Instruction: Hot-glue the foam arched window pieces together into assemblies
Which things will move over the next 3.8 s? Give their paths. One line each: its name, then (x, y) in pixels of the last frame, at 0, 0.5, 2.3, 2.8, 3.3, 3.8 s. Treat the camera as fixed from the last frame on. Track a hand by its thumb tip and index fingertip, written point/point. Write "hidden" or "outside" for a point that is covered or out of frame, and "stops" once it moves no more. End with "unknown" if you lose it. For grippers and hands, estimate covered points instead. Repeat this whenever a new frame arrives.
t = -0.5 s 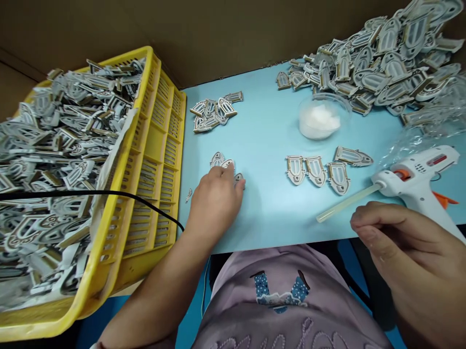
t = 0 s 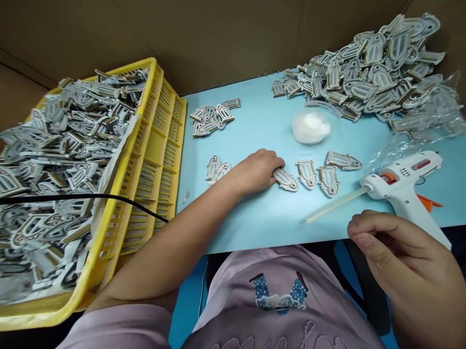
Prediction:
foam arched window piece: (285, 179) (288, 226) (264, 249) (263, 266) (264, 273) (270, 264)
left hand: (274, 176)/(284, 170) (271, 234)/(275, 217) (260, 256)/(258, 237) (264, 270)/(267, 250) (270, 274)/(268, 254) (268, 273)/(264, 251)
right hand: (355, 239)/(353, 235) (295, 244)/(287, 233) (292, 258)/(281, 256) (285, 271)/(282, 286) (285, 264)/(276, 268) (289, 262)/(290, 273)

